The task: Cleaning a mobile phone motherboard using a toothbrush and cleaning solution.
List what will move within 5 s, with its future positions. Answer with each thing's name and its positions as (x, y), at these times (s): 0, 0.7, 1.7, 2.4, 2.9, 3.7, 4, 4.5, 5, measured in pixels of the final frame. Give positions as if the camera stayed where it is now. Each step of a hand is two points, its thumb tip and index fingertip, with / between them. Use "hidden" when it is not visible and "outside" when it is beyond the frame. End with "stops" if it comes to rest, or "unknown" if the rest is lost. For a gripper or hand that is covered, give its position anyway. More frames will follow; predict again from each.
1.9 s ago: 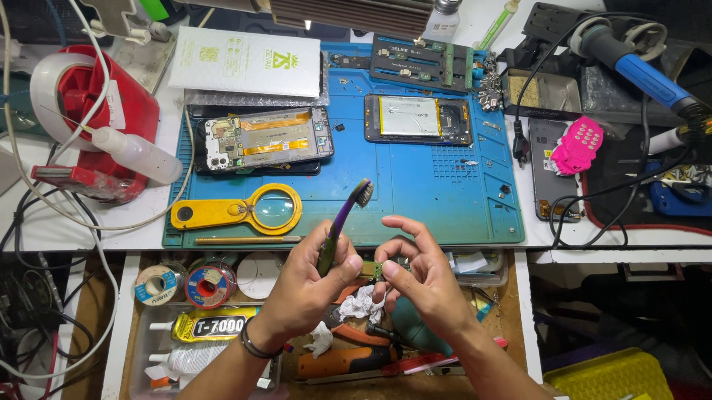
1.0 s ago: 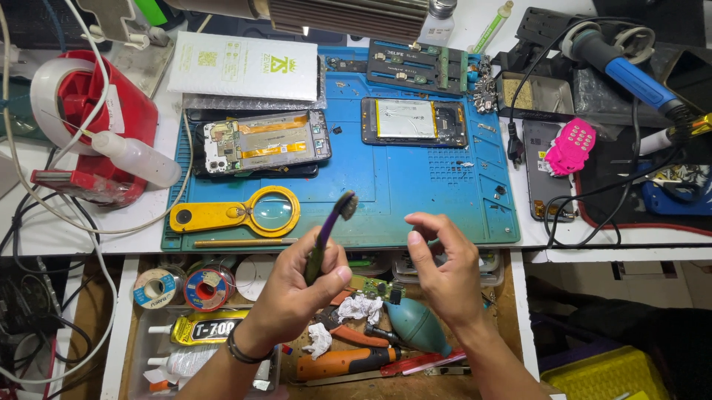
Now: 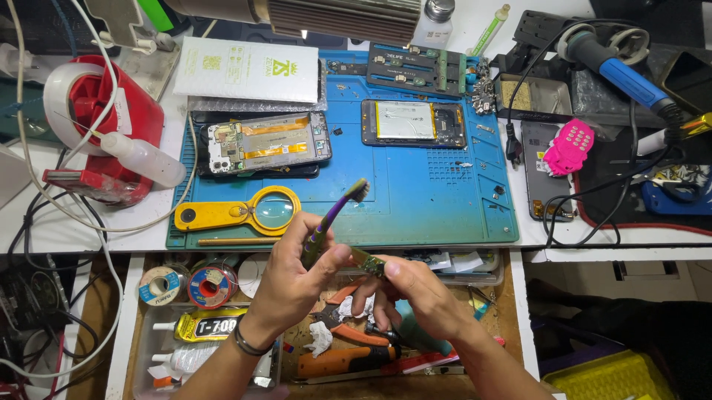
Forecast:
purple and green toothbrush: (328, 221) (357, 239) (371, 246) (374, 256) (359, 237) (340, 240) (326, 221) (363, 243) (364, 242)
small green circuit board: (369, 263) (403, 233) (415, 223) (417, 227) (415, 223) (379, 272) (375, 253) (402, 234) (407, 231)
left hand: (345, 247)/(332, 245) (344, 259)/(359, 234) (360, 265)/(374, 242) (356, 271)/(378, 252) (347, 257)/(362, 235) (348, 260)/(345, 267) (343, 245)/(341, 226) (357, 265)/(367, 235) (356, 264)/(367, 236)
right hand: (386, 262)/(350, 295) (417, 237)/(379, 234) (432, 233)/(390, 227) (435, 241)/(395, 228) (433, 236)/(396, 255) (412, 259)/(359, 302) (395, 256)/(366, 286) (416, 241)/(385, 287) (422, 239)/(390, 277)

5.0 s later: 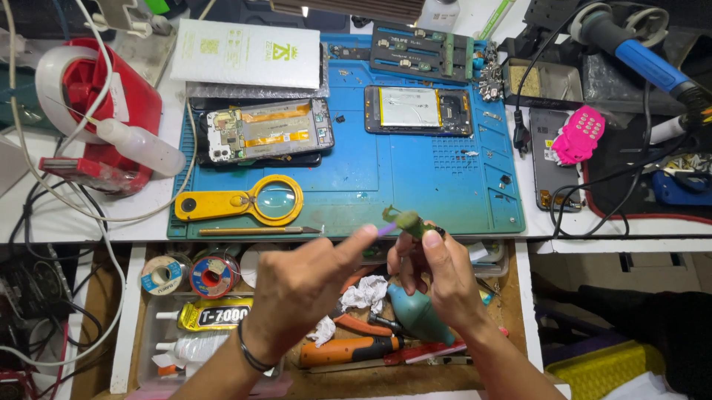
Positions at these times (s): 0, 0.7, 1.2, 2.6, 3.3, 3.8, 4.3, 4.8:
purple and green toothbrush: (367, 236) (333, 218) (358, 248) (365, 237) (369, 246) (366, 239) (369, 242) (369, 245)
small green circuit board: (412, 223) (377, 250) (378, 268) (411, 223) (417, 217) stops
left hand: (359, 258)/(371, 229) (350, 247)/(350, 226) (360, 263)/(355, 255) (359, 248)/(366, 231) (364, 258)/(367, 241) (360, 249)/(365, 232) (364, 253)/(365, 237) (364, 255)/(367, 239)
right hand: (427, 231)/(394, 270) (390, 258)/(370, 282) (392, 268)/(397, 296) (420, 231)/(418, 255) (427, 225)/(424, 253) (423, 224)/(419, 249) stops

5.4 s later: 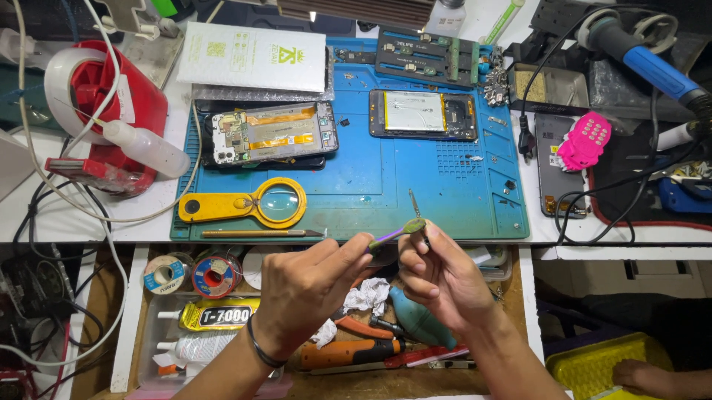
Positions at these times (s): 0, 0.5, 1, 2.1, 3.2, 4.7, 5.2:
purple and green toothbrush: (372, 244) (358, 232) (353, 230) (378, 246) (373, 240) (335, 218) (332, 219)
small green circuit board: (418, 217) (421, 219) (420, 220) (418, 223) (420, 224) (372, 250) (401, 218)
left hand: (368, 254)/(370, 241) (353, 245)/(356, 224) (349, 241)/(353, 222) (372, 257)/(376, 240) (368, 250)/(373, 233) (347, 234)/(343, 253) (322, 236)/(334, 215)
right hand: (429, 227)/(423, 252) (428, 228)/(425, 254) (429, 229)/(425, 255) (429, 228)/(426, 256) (429, 230)/(426, 254) (389, 267)/(388, 285) (423, 231)/(416, 254)

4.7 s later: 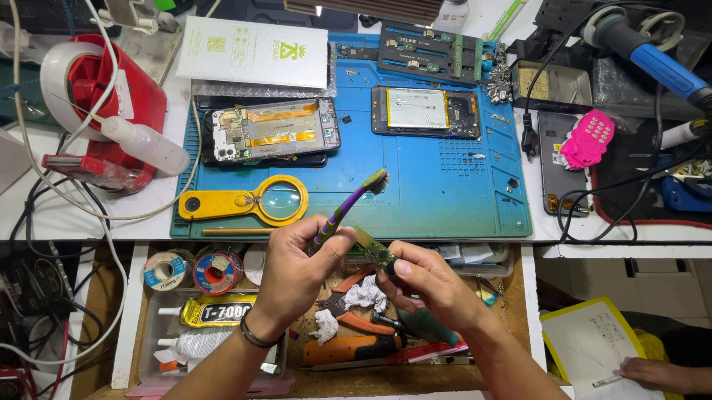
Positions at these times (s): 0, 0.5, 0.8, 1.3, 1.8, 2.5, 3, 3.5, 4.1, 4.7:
purple and green toothbrush: (338, 216) (336, 217) (348, 223) (318, 207) (369, 250) (349, 214) (335, 210) (385, 246) (353, 227) (349, 220)
small green circuit board: (375, 248) (404, 216) (410, 215) (407, 216) (392, 254) (382, 238) (393, 241) (405, 250) (420, 247) (399, 269)
left hand: (350, 232)/(346, 251) (326, 234)/(338, 213) (346, 238)/(350, 218) (322, 229)/(324, 213) (370, 263)/(377, 249) (362, 235)/(359, 208) (351, 238)/(347, 226) (391, 265)/(365, 286) (350, 239)/(346, 235) (358, 246)/(364, 245)
right hand: (393, 266)/(391, 283) (427, 229)/(419, 252) (430, 229)/(423, 251) (428, 230)/(420, 248) (404, 250)/(410, 280) (397, 242)/(399, 271) (406, 246)/(413, 273) (415, 240)/(417, 272) (431, 238)/(412, 266) (401, 260)/(409, 289)

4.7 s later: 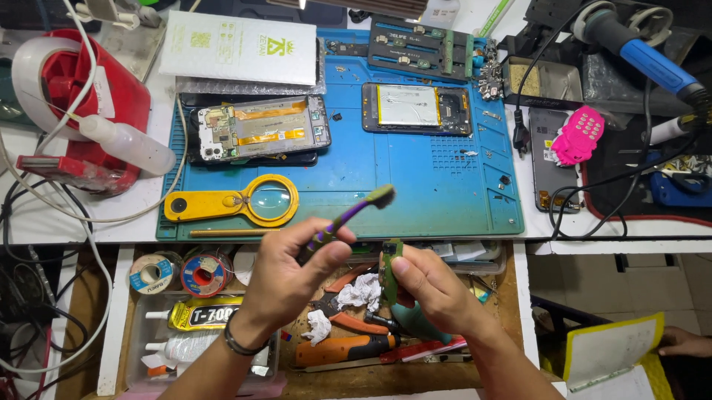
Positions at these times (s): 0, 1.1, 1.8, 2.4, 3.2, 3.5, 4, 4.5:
purple and green toothbrush: (339, 222) (356, 237) (358, 233) (341, 231) (343, 231) (354, 225) (361, 229) (354, 223)
small green circuit board: (390, 271) (399, 232) (371, 270) (402, 233) (404, 226) (377, 249) (386, 260) (384, 262)
left hand: (348, 249)/(355, 247) (354, 250)/(353, 246) (367, 254)/(370, 250) (327, 249)/(342, 229) (335, 250)/(339, 238) (362, 242)/(364, 255) (368, 254)/(360, 270) (363, 250)/(357, 266)
right hand: (393, 262)/(401, 291) (404, 241)/(404, 270) (374, 270)/(381, 291) (412, 235)/(416, 253) (418, 232)/(418, 248) (393, 251)/(398, 268) (380, 259)/(395, 279) (396, 271)/(385, 263)

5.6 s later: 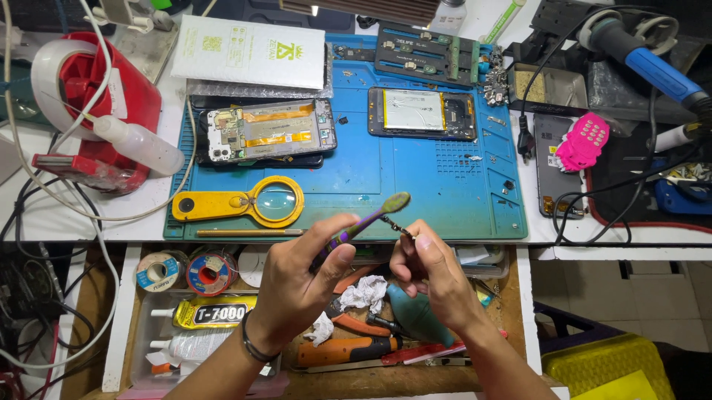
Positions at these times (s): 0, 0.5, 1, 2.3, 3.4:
purple and green toothbrush: (355, 230) (367, 246) (373, 251) (371, 250) (358, 238)
small green circuit board: (399, 229) (408, 218) stops
left hand: (348, 251)/(357, 223) (364, 256)/(367, 245) (371, 261)/(373, 254) (368, 258)/(368, 251) (355, 250)/(356, 239)
right hand: (415, 236)/(408, 261) (424, 233)/(418, 258) (424, 234)/(414, 255) (425, 229)/(417, 258) (425, 228)/(421, 253)

